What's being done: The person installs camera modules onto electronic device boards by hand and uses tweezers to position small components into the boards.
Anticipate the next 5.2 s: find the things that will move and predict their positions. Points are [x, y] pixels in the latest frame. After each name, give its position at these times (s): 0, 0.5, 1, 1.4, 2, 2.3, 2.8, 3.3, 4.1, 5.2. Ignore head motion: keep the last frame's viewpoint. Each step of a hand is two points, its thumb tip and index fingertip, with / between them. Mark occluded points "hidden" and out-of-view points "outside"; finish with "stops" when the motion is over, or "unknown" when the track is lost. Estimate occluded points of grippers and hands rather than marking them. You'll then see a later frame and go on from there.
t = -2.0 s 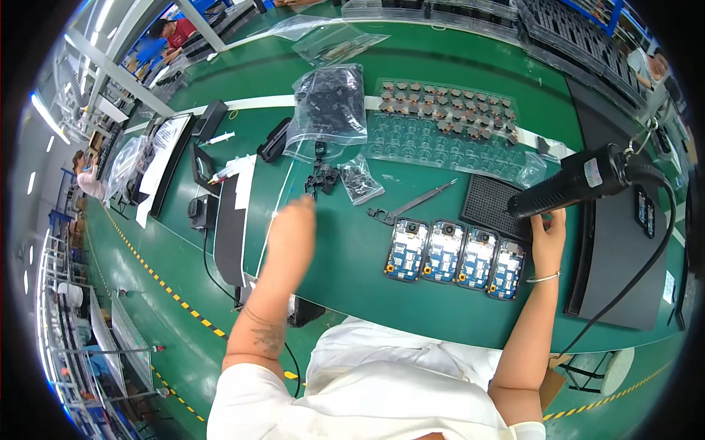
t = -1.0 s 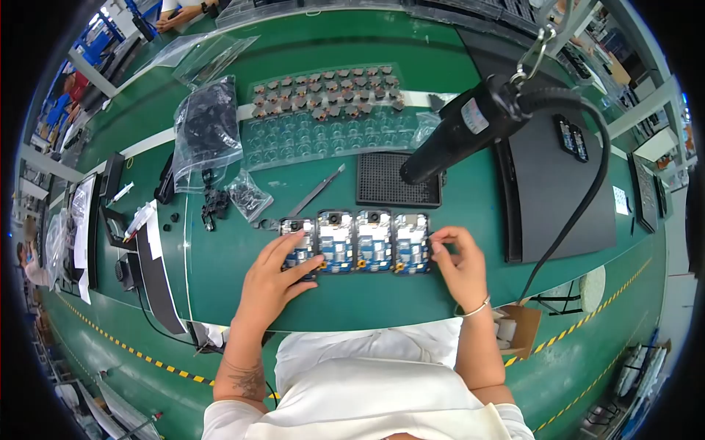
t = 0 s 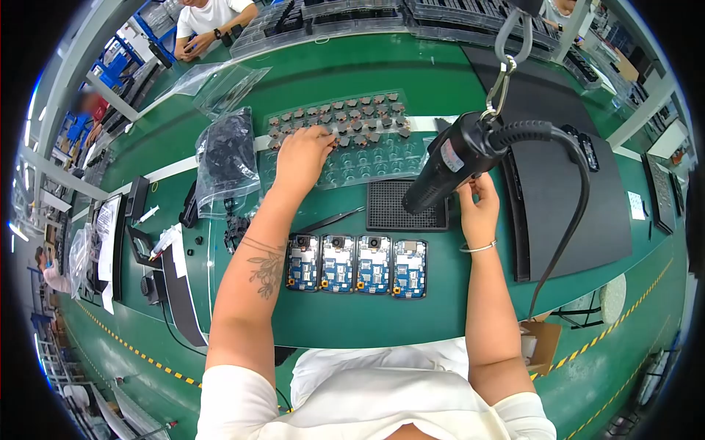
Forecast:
small camera module: [332, 141] [349, 193] [380, 233] [381, 235] [417, 223] [408, 244] stops
left hand: [326, 149]/[332, 135] [345, 209]/[345, 177] [376, 246]/[373, 229] [377, 247]/[373, 234] [381, 249]/[377, 245] [393, 280]/[397, 269] [390, 284]/[405, 263] stops
right hand: [461, 180]/[459, 174] [486, 217]/[486, 215] [382, 247]/[384, 234] [388, 241]/[388, 236] [420, 232]/[416, 216] [417, 254]/[410, 243] [416, 258]/[407, 248] stops

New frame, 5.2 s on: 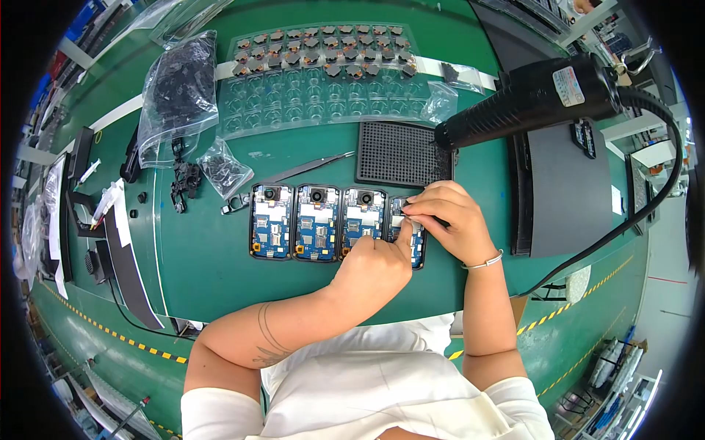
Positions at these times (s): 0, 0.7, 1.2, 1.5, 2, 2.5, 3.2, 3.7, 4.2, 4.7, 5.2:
left hand: [383, 254]/[402, 224] [384, 255]/[403, 226] [392, 249]/[401, 221] [391, 250]/[401, 222] [394, 250]/[402, 222] [401, 251]/[402, 222] [394, 223]/[396, 215] [388, 247]/[391, 219] [384, 248]/[389, 220] [394, 237]/[399, 221] outside
right hand: [416, 221]/[411, 211] [416, 220]/[411, 210] [415, 221]/[410, 210] [416, 220]/[411, 208] [416, 218]/[411, 205] [423, 215]/[417, 196] [413, 220]/[414, 204] [418, 212]/[415, 207] [415, 211]/[416, 207] [468, 202]/[469, 182] [472, 245]/[477, 233]

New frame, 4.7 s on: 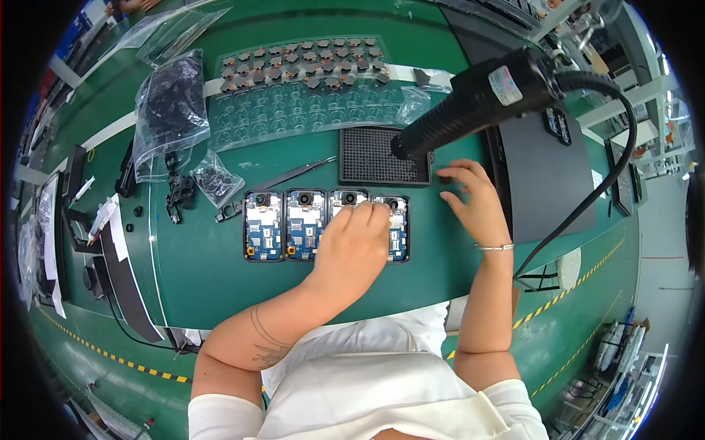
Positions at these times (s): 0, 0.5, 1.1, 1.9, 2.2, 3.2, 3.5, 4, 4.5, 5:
left hand: [379, 231]/[382, 217] outside [298, 402]/[322, 387] [301, 360]/[298, 347] [300, 348]/[294, 331] [261, 396]/[259, 387] [266, 364]/[267, 354] [290, 349]/[280, 343] [283, 348]/[273, 353] [283, 400]/[280, 394]
right hand: [446, 195]/[445, 176] [455, 236]/[457, 223] [429, 388]/[415, 374] [421, 360]/[417, 348] [436, 359]/[432, 352] [430, 348]/[427, 349] [427, 346]/[425, 346] [428, 344]/[423, 345] [432, 349]/[430, 350] [423, 345]/[421, 347]

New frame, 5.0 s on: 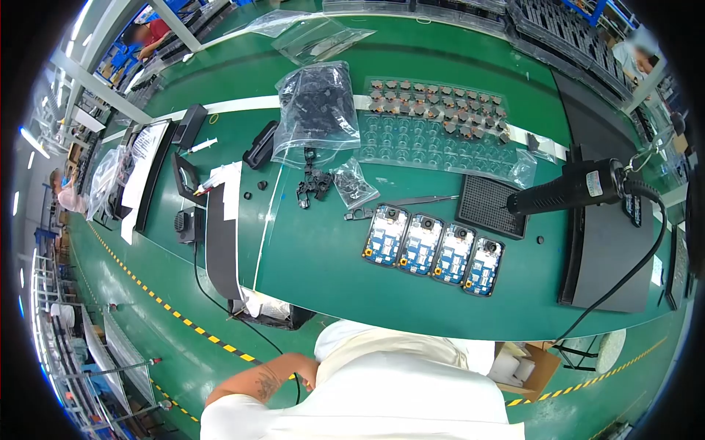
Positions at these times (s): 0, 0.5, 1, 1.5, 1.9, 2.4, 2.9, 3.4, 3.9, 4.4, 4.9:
black plastic camera bracket: [358, 213] [358, 213] [358, 213] [371, 251] [344, 258] [334, 253] stops
dark metal tweezers: [413, 200] [413, 200] [413, 200] [413, 200] [413, 200] [407, 201] [463, 185] [475, 246] stops
left hand: [316, 390]/[316, 384] [334, 347]/[334, 348] [348, 222]/[344, 209] [349, 259]/[349, 246] [330, 266]/[329, 250] [411, 272]/[421, 251] [417, 241]/[430, 220] stops
right hand: [465, 379]/[463, 381] [463, 383]/[461, 385] [474, 375]/[465, 377] [402, 282]/[399, 254] [482, 257]/[486, 246] [440, 204]/[429, 188] [442, 191]/[443, 183] [460, 245]/[469, 238] stops

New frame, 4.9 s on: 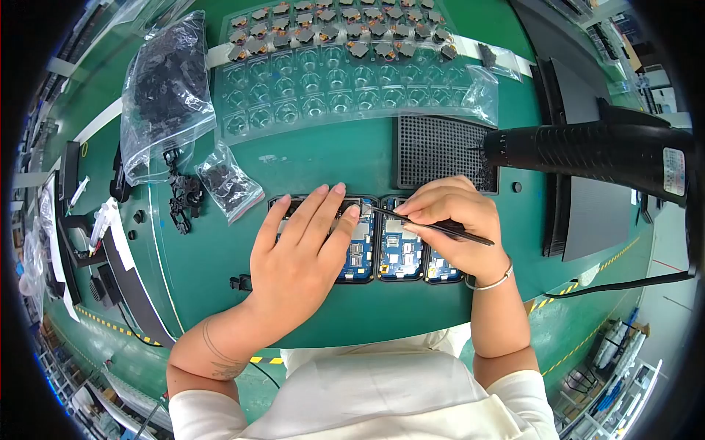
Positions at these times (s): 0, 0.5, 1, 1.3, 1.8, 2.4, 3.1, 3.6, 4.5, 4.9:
dark metal tweezers: [431, 225] [432, 223] [432, 223] [431, 220] [425, 218] [425, 225] [426, 222] [466, 209] [465, 217] [465, 218]
right hand: [409, 232]/[420, 224] [411, 233]/[424, 223] [408, 237]/[421, 225] [410, 225]/[418, 221] [400, 222]/[411, 220] [400, 227]/[410, 221] [402, 229]/[414, 224] [451, 222]/[467, 214] [456, 225]/[466, 220] [453, 224]/[464, 223]

